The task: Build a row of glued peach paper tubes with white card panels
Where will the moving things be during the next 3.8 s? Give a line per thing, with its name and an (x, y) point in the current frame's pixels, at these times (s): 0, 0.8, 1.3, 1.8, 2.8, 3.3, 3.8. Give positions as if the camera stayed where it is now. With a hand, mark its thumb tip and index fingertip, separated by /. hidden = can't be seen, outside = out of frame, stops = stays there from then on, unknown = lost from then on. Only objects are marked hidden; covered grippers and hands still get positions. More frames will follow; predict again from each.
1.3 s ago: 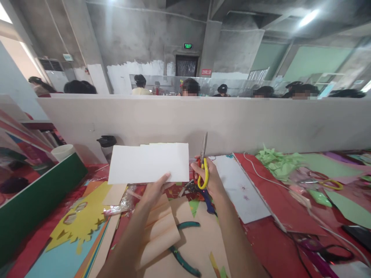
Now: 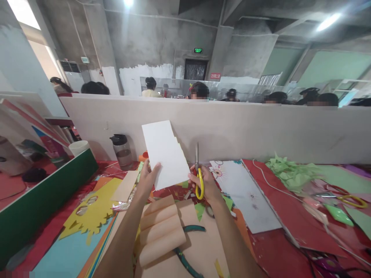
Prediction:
white card panel: (165, 154) (173, 157) (171, 159) (168, 193) (162, 151) (164, 153) (177, 155)
scissors with yellow and red handles: (199, 175) (203, 171) (213, 172) (234, 176) (184, 177) (175, 169) (188, 182)
left hand: (161, 163)/(157, 158) (158, 168)/(157, 161) (147, 163)/(146, 158) (141, 166)/(140, 160) (186, 169)/(184, 167) (178, 173)/(178, 175) (189, 185)/(188, 185)
right hand: (189, 175)/(192, 169) (194, 169)/(196, 166) (209, 170)/(207, 168) (224, 173)/(217, 170) (179, 179)/(176, 163) (189, 168)/(180, 161) (190, 170)/(191, 179)

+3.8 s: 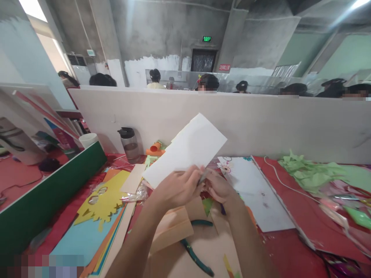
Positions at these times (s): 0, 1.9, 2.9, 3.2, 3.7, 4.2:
white card panel: (187, 149) (231, 149) (218, 149) (216, 149) stops
scissors with yellow and red handles: (199, 178) hidden (176, 172) (176, 171) (180, 169) (182, 170)
right hand: (201, 165)/(201, 174) (233, 157)/(225, 157) (231, 157)/(228, 149) (226, 158)/(225, 148) (226, 159)/(222, 153) (226, 159)/(222, 154)

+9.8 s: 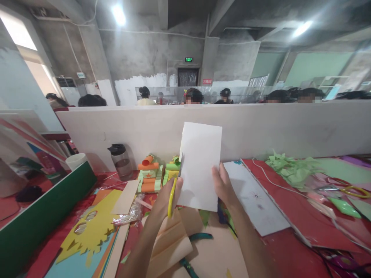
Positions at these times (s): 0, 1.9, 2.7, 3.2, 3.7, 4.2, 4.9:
white card panel: (201, 165) (201, 167) (184, 179) (184, 181) (183, 182) (182, 186) (183, 195)
scissors with yellow and red handles: (174, 185) (166, 182) (156, 181) (155, 182) (156, 182) (153, 181) (138, 172)
left hand: (182, 178)/(181, 188) (171, 172)/(174, 188) (163, 166)/(163, 183) (162, 168)/(160, 187) (162, 168)/(163, 189) (158, 166)/(160, 184) (150, 166)/(144, 174)
right hand: (213, 166)/(211, 154) (214, 166)/(210, 155) (195, 175)/(191, 163) (195, 176)/(191, 164) (195, 176)/(190, 166) (193, 179)/(188, 168) (193, 183)/(186, 176)

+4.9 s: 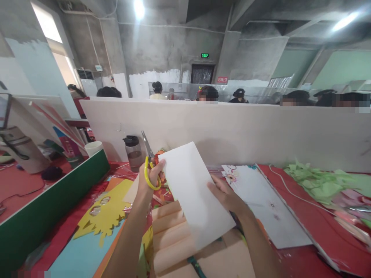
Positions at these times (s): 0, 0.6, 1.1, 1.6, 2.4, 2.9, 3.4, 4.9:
white card panel: (196, 193) (208, 180) (214, 171) (249, 201) (243, 180) (233, 178) (220, 179) (225, 205)
scissors with yellow and red handles: (151, 164) (173, 180) (196, 196) (199, 202) (199, 202) (199, 202) (199, 202) hidden
right hand: (207, 182)/(200, 175) (220, 178)/(213, 172) (230, 169)/(224, 168) (259, 189)/(255, 190) (256, 175)/(249, 172) (246, 172)/(240, 169) (234, 172)/(228, 166) (233, 187)/(225, 180)

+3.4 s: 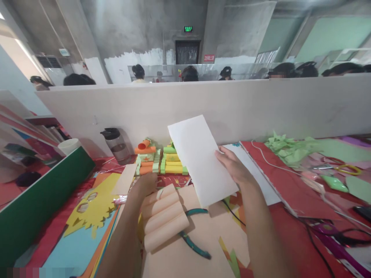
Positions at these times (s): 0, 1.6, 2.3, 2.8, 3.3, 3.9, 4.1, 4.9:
white card panel: (203, 160) (209, 183) (210, 180) (211, 179) (210, 177) (208, 175) stops
row of peach paper tubes: (164, 217) (164, 217) (164, 217) (164, 217) (164, 218) (167, 202) (168, 205) (161, 200)
left hand: (157, 186)/(155, 185) (154, 181)/(153, 183) (159, 167)/(155, 173) (162, 180)/(161, 182) (168, 194)/(167, 187) (160, 187)/(164, 181) (157, 191)/(160, 186) (159, 194)/(162, 181)
right hand: (214, 152)/(210, 147) (214, 165)/(209, 160) unknown

